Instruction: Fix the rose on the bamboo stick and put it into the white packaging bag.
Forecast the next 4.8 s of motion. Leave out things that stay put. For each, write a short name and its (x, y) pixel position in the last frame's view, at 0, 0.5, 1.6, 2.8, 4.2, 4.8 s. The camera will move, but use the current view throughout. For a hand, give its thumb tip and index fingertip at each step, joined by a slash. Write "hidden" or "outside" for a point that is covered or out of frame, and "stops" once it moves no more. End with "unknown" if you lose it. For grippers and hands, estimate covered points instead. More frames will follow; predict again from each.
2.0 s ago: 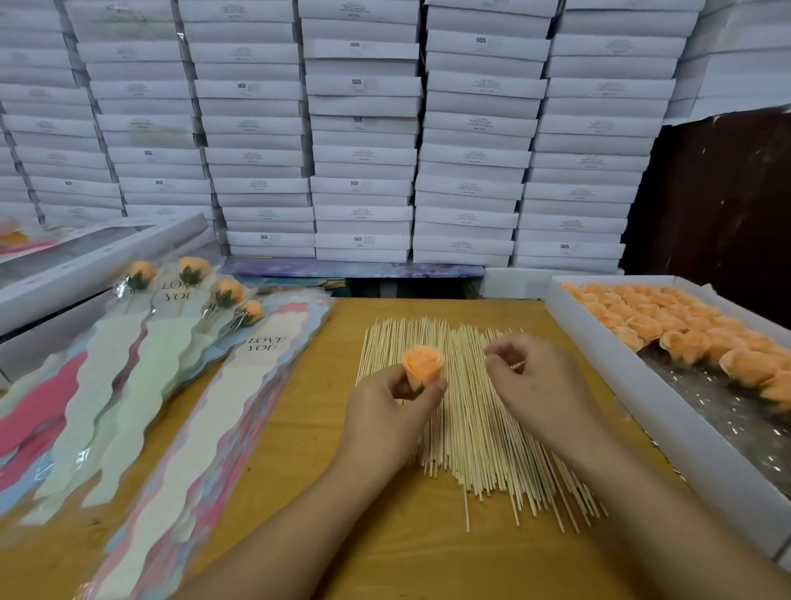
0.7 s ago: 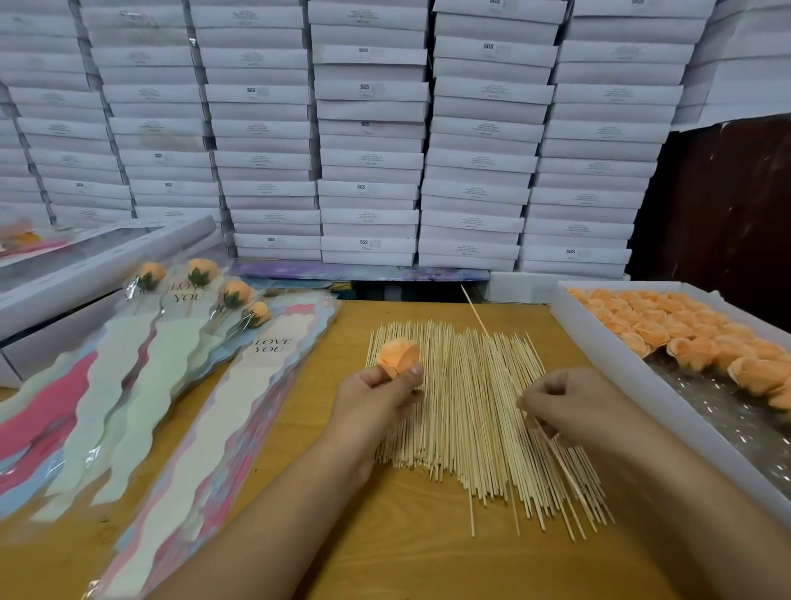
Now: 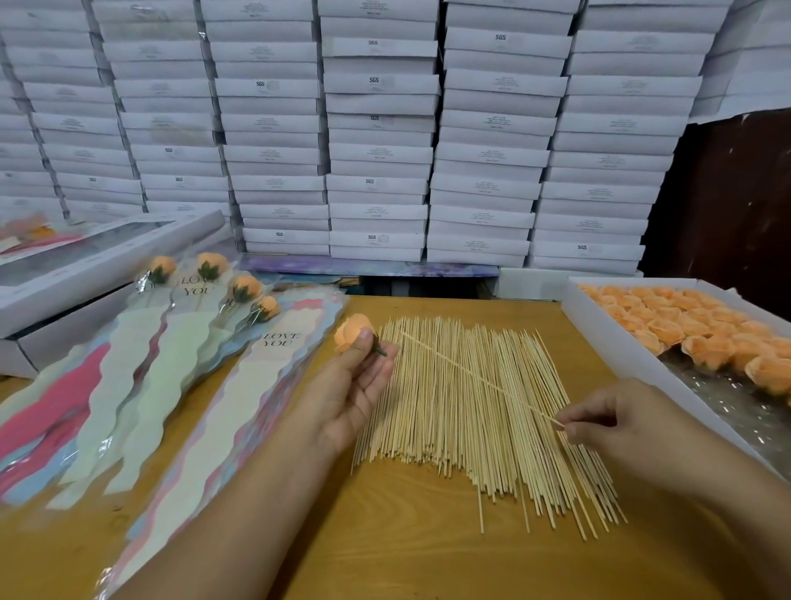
orange rose head: (355, 332) (350, 331) (351, 333) (346, 338) (408, 349) (516, 295)
bamboo stick: (525, 403) (502, 409) (501, 408) (499, 401) (473, 488) (525, 466)
left hand: (375, 338)/(381, 341) (372, 336)/(376, 337) (372, 337)/(377, 340) (367, 340)/(371, 341) (422, 354)/(431, 365) (412, 362)/(411, 356)
right hand: (556, 429)/(552, 436) (552, 436)/(547, 447) (534, 432)/(540, 439) (529, 414)/(535, 431) (449, 469)/(441, 454) (513, 408)/(495, 389)

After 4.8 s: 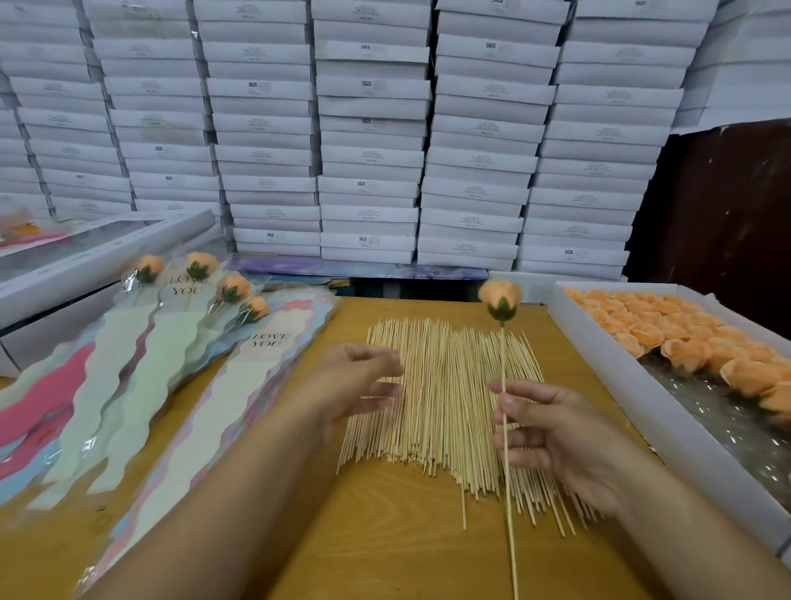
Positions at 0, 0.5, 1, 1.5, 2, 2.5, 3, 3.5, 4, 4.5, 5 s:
orange rose head: (501, 298) (561, 287) (551, 289) (546, 289) (546, 291) (515, 299) (507, 305) (478, 309) (467, 307) (487, 300) (544, 250)
bamboo stick: (507, 464) (538, 449) (536, 450) (536, 451) (537, 453) (533, 460) (538, 466) (526, 471) (511, 466) (518, 464) (522, 429)
white LOVE YOU packaging bag: (226, 398) (214, 420) (209, 419) (193, 414) (193, 412) (363, 426) (507, 488) (500, 495) (475, 499) (486, 504) (474, 517)
left hand: (399, 363)/(398, 357) (250, 361)/(230, 377) (239, 378)/(215, 384) (204, 359)/(203, 369) (229, 347)/(219, 353) (357, 356)/(358, 341) (465, 473)/(457, 426) (450, 392)/(453, 390) (433, 395)/(442, 395) (454, 404)/(462, 415) (459, 419)/(466, 438)
right hand: (496, 407)/(480, 390) (536, 382)/(523, 367) (530, 384)/(517, 370) (532, 388)/(515, 371) (531, 388)/(515, 372) (519, 400)/(500, 382) (516, 405)/(495, 388) (498, 425)/(480, 412) (490, 432)/(469, 414) (500, 419)/(481, 401) (523, 357)/(509, 339)

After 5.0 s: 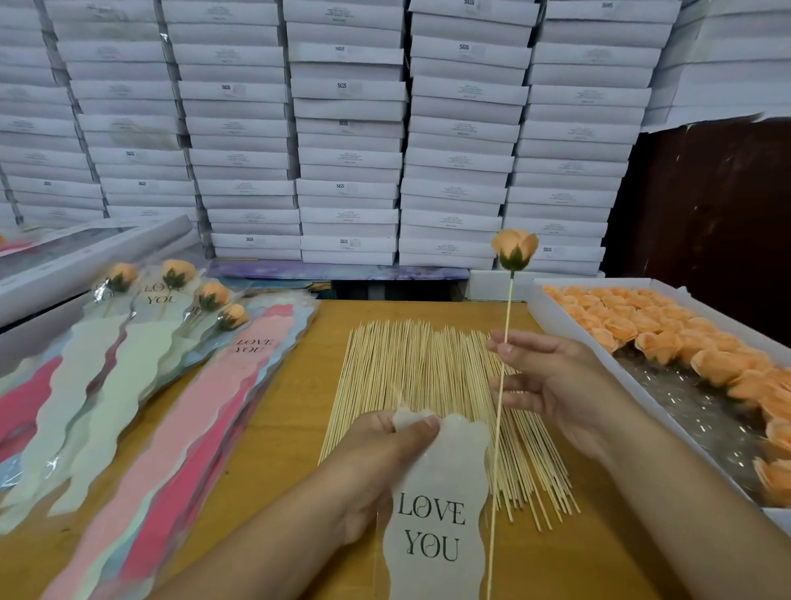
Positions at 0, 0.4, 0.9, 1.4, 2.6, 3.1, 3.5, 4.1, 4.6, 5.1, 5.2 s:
orange rose head: (515, 249) (490, 235) (456, 233) (449, 240) (504, 128) (468, 137) (462, 155) (462, 170) (448, 174) (463, 190) (457, 193)
bamboo stick: (498, 427) (466, 394) (446, 382) (448, 381) (471, 278) (451, 284) (448, 298) (449, 312) (439, 322) (440, 335) (438, 339)
white LOVE YOU packaging bag: (435, 520) (445, 515) (436, 507) (443, 510) (424, 509) (422, 512) (423, 508) stops
left hand: (437, 420)/(444, 439) (457, 447)/(458, 451) (453, 447)/(440, 438) (438, 432)/(446, 436) (444, 449)/(436, 442) (445, 448)/(440, 440) (445, 444)/(441, 438) (444, 443)/(440, 434) (436, 425)/(436, 420) (439, 433)/(427, 419) (441, 434)/(431, 416)
right hand: (497, 355)/(484, 338) (466, 328)/(462, 316) (438, 358)/(437, 359) (430, 386)/(430, 390) (459, 293)/(456, 293) (441, 305)/(438, 306) (437, 318)/(433, 318) (436, 332)/(436, 332) (426, 345)/(426, 344) (422, 354)/(422, 358) (420, 356)/(421, 354)

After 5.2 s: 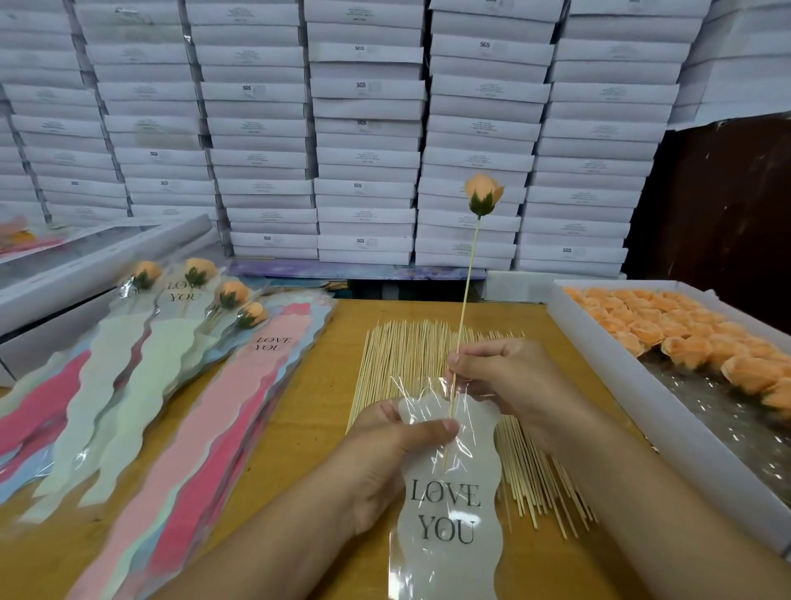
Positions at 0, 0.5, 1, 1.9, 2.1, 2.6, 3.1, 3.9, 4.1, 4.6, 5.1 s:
orange rose head: (482, 193) (469, 191) (455, 237) (446, 258) (450, 260) (441, 273) (459, 276) (456, 319) (458, 328) (456, 345) (451, 375)
bamboo stick: (460, 340) (458, 343) (451, 387) (450, 419) (453, 423) (450, 442) (459, 450) (457, 478) (458, 483) (453, 491) (453, 505)
left hand: (464, 437)/(456, 418) (467, 440)/(462, 419) (466, 434)/(455, 415) (462, 435)/(453, 420) (465, 437)/(459, 419) (462, 430)/(445, 418) (474, 442)/(460, 423) (471, 440)/(448, 434) (469, 446)/(446, 445) (465, 436)/(437, 416) (463, 438)/(442, 419)
right hand: (442, 357)/(443, 355) (448, 327)/(448, 332) (437, 356)/(434, 370) (435, 361)/(435, 364) (442, 349)/(438, 355) (437, 371)/(431, 376) (453, 323)/(451, 329) (446, 349)/(448, 362) (447, 361)/(449, 368) (444, 371)/(447, 381) (453, 354)/(441, 343)

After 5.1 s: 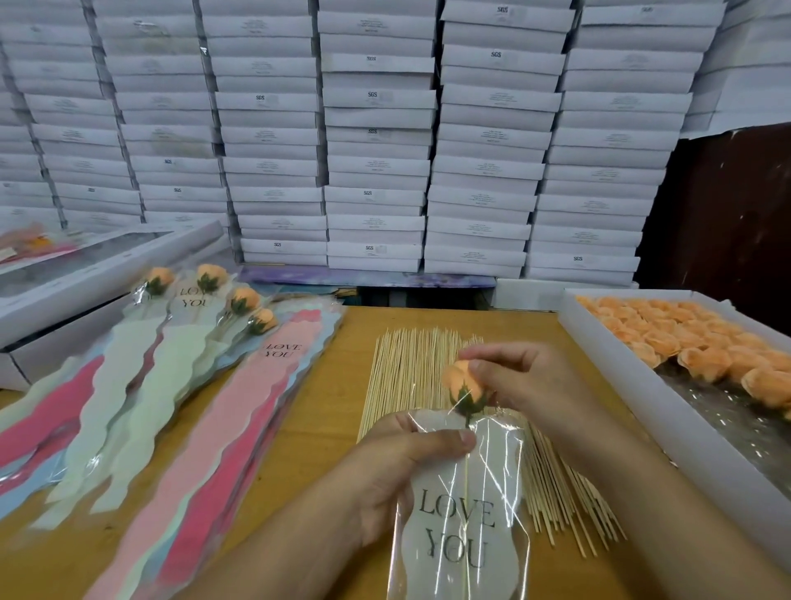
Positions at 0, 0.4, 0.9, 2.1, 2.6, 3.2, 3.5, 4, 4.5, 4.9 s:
orange rose head: (465, 386) (455, 400) (459, 415) (452, 473) (452, 476) (423, 429) (419, 421) (501, 347) (456, 319) (507, 295)
bamboo stick: (467, 520) (454, 523) (450, 524) (443, 560) (446, 565) (443, 546) (456, 535) (491, 433) (458, 397) (497, 366)
white LOVE YOU packaging bag: (460, 520) (458, 520) (452, 516) (445, 529) (446, 533) (442, 515) (450, 517) (488, 483) (468, 466) (493, 444)
left hand: (478, 451)/(456, 431) (480, 439)/(472, 437) (474, 433)/(464, 418) (469, 437)/(448, 403) (460, 421)/(456, 407) (421, 381)/(422, 366) (416, 370)/(414, 363) (501, 490)/(506, 475) (478, 449)/(481, 438) (501, 489)/(510, 477)
right hand: (466, 365)/(455, 354) (460, 383)/(449, 374) (478, 355)/(453, 356) (470, 359)/(432, 364) (451, 367)/(429, 377) (439, 425)/(443, 431) (424, 484)/(414, 465) (482, 380)/(478, 384) (452, 422)/(446, 415) (489, 385)/(482, 382)

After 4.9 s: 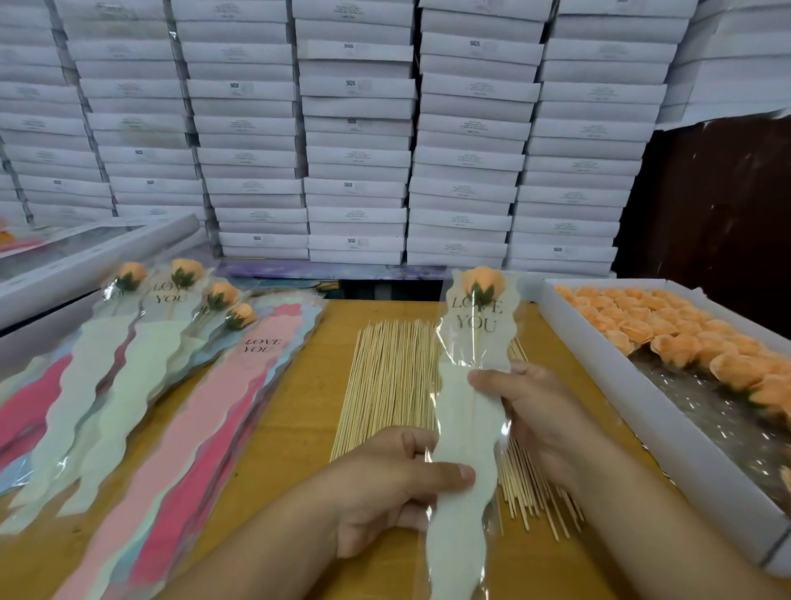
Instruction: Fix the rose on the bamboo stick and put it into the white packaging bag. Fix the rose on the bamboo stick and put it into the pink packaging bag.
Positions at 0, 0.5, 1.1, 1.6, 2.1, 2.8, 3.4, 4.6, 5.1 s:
orange rose head: (482, 285) (463, 274) (478, 266) (321, 157) (144, 228) (141, 262) stops
bamboo stick: (473, 356) (460, 339) (472, 320) (315, 211) (136, 278) hidden hidden hidden hidden
white LOVE YOU packaging bag: (467, 433) (453, 426) (453, 414) (288, 318) (104, 373) (97, 365) stops
left hand: (476, 477)/(486, 465) (462, 466)/(467, 446) (457, 469)/(463, 461) (311, 338)/(300, 341) (122, 375)/(103, 378) (126, 367)/(104, 367) (429, 395)/(416, 370) unknown
right hand: (466, 375)/(460, 372) (445, 396)/(439, 389) (482, 343)/(451, 361) (513, 348)/(477, 364) (498, 356)/(477, 362) (492, 359)/(475, 361) (491, 359)/(475, 361) unknown

